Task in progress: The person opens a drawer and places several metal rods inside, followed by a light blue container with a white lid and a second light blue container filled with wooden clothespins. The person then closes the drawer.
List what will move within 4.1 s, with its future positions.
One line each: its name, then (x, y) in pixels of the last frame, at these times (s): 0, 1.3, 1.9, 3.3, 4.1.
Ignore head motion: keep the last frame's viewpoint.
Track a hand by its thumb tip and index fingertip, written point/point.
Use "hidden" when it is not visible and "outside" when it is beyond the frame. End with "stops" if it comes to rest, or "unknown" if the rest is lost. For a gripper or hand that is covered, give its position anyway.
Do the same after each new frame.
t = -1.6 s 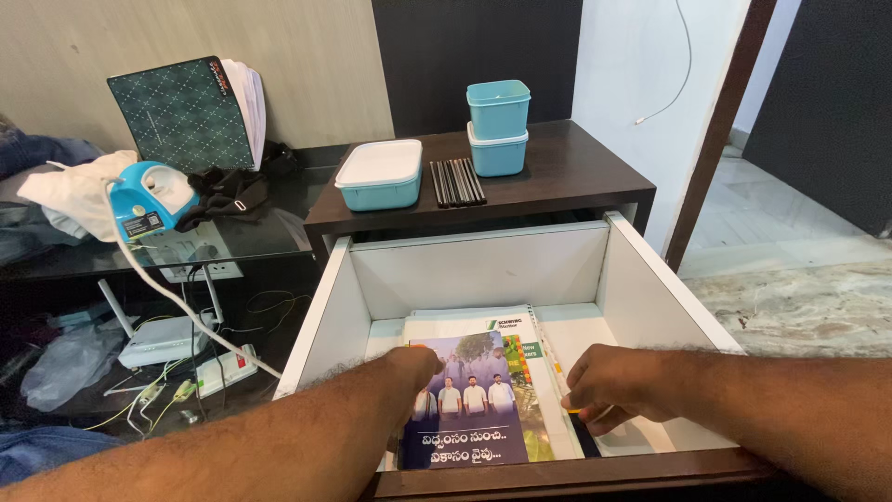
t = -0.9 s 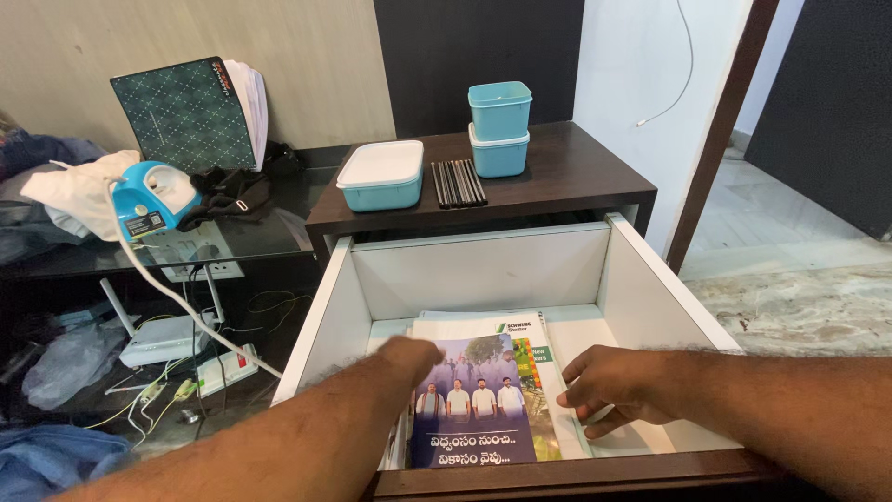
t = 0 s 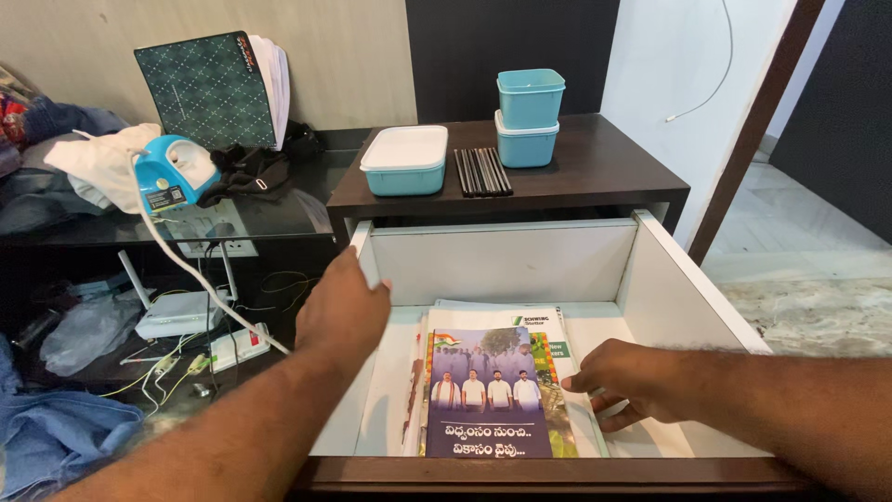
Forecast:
stack of books and magazines: (496, 385) (452, 385) (454, 386) (444, 376) (440, 379)
left hand: (380, 287)/(348, 259) (411, 307)/(373, 284) (414, 316)/(380, 289) (409, 327)/(379, 307) (411, 323)/(383, 310)
right hand: (561, 383)/(571, 393) (524, 392)/(541, 381) (524, 414)/(550, 420) (490, 431)/(484, 433) (460, 362)/(449, 302)

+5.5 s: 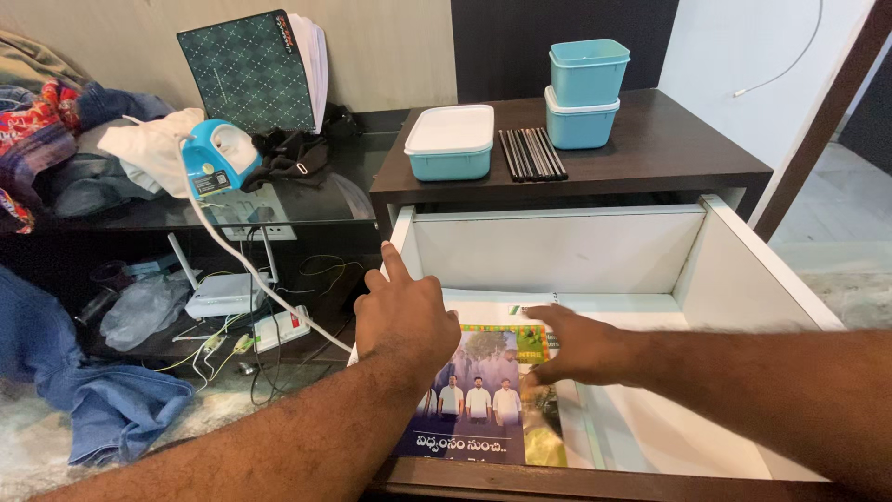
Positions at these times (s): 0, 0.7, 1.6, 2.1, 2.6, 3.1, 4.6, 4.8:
metal rod: (555, 153) (555, 153) (555, 153) (555, 153) (554, 154) (567, 159) (675, 376) (689, 403)
left hand: (447, 317)/(416, 306) (443, 324)/(412, 309) (468, 350)/(468, 311) (474, 351)/(473, 310) (474, 354)/(478, 317) (475, 355)/(480, 324) (475, 368)/(477, 343) (479, 368)/(479, 341)
right hand: (536, 383)/(534, 320) (604, 459)/(613, 459) (598, 376)/(597, 384) (571, 166)/(569, 159) (572, 179)/(577, 176) (590, 180)/(596, 181) (679, 393)/(694, 401) (699, 421)/(717, 431)

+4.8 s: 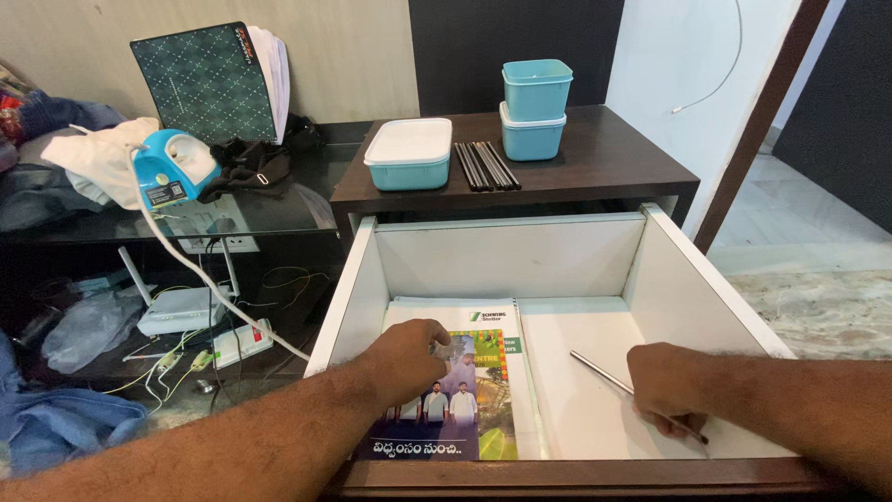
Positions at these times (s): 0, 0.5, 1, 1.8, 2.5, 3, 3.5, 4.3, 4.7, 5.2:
metal rod: (634, 393) (628, 405) (637, 404) (668, 424) stops
metal rod: (505, 165) (505, 165) (505, 165) (505, 165) (505, 165) (505, 165) (505, 165) (511, 166) (534, 176) (572, 191)
right hand: (645, 410)/(662, 418) (619, 408)/(611, 358) (638, 397)/(619, 365) (651, 399)/(646, 381) (704, 450)/(661, 385) (576, 301)/(576, 288) (524, 177)/(518, 170) (534, 195)/(537, 192) (577, 189)/(554, 173) (569, 223)/(582, 227)

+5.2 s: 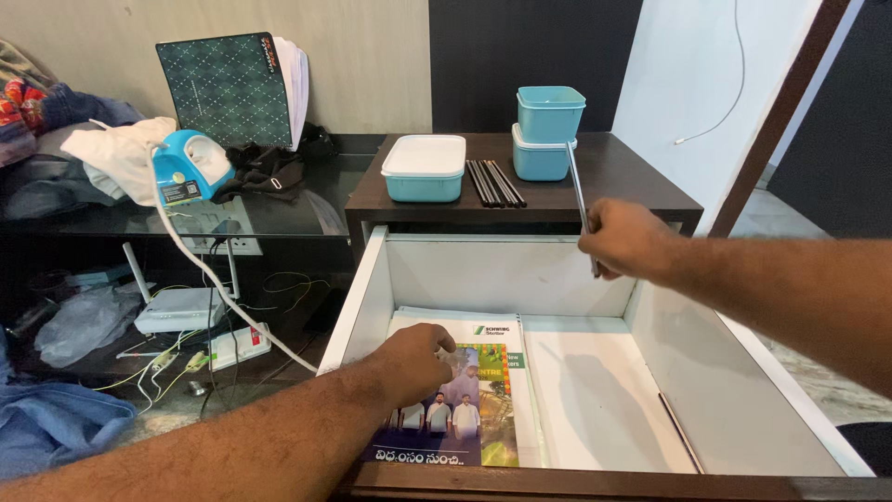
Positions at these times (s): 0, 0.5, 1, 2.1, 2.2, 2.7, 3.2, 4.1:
metal rod: (583, 209) (599, 320) (623, 395) (663, 433) (665, 434) (683, 451) (691, 457) (689, 459)
right hand: (579, 240)/(591, 245) (589, 334)/(598, 284) (614, 415)/(607, 322) (655, 438)/(646, 395) (661, 440)/(647, 394) (671, 444)/(643, 391) (684, 462)/(628, 379) (683, 449)/(621, 376)

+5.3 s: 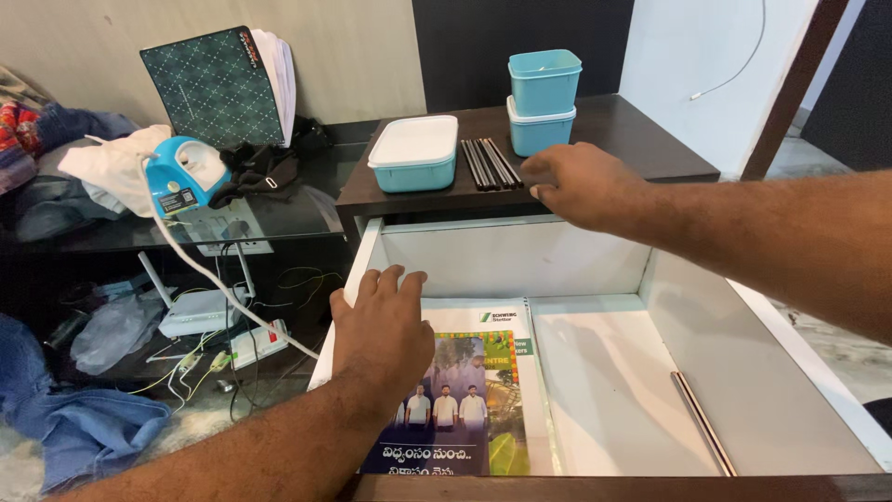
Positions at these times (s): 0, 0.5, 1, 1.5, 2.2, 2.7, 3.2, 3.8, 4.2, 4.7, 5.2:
metal rod: (507, 162) (508, 162) (514, 162) (544, 170) (584, 187) (582, 264) (630, 357) (652, 403) (668, 420) (693, 438) (690, 441)
left hand: (418, 328)/(416, 272) (415, 323)/(419, 276) (418, 327)/(421, 281) (418, 328)/(419, 285) (415, 324)/(419, 288) stops
right hand: (536, 192)/(530, 173) (527, 194)/(530, 187) (530, 190)/(532, 191) (579, 190)/(569, 189) (589, 212)/(584, 219) (574, 275)/(568, 276) (605, 333)/(612, 363) (632, 395)/(632, 358) (650, 401)/(643, 351) (672, 400)/(665, 387) (679, 422)/(665, 385)

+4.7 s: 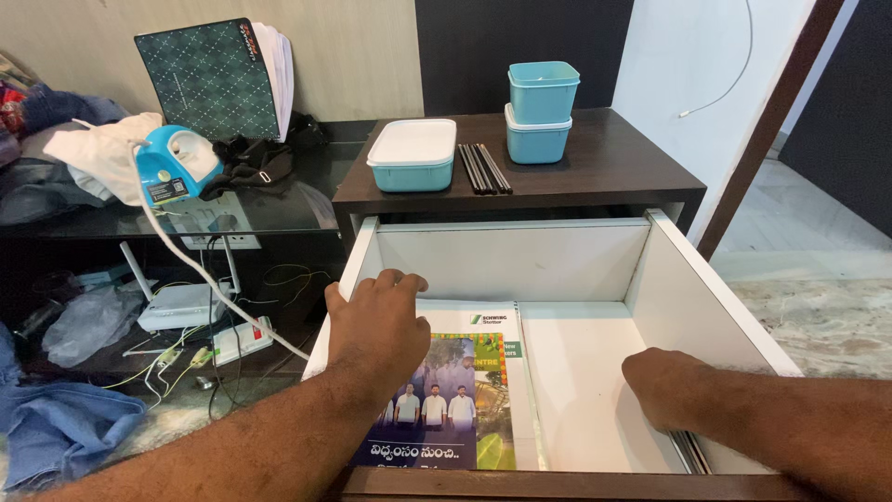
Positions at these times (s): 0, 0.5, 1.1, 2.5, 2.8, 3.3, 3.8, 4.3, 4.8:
metal rod: (496, 167) (496, 167) (496, 167) (496, 167) (496, 167) (496, 167) (497, 165) (507, 168) (516, 170)
right hand: (658, 404)/(651, 392) (663, 426)/(651, 390) (677, 433)/(663, 399) (584, 247)/(590, 252) (547, 205)/(549, 210) (505, 190)/(500, 174) (500, 205)/(502, 189) (518, 191)/(518, 186) (537, 199)/(536, 195)

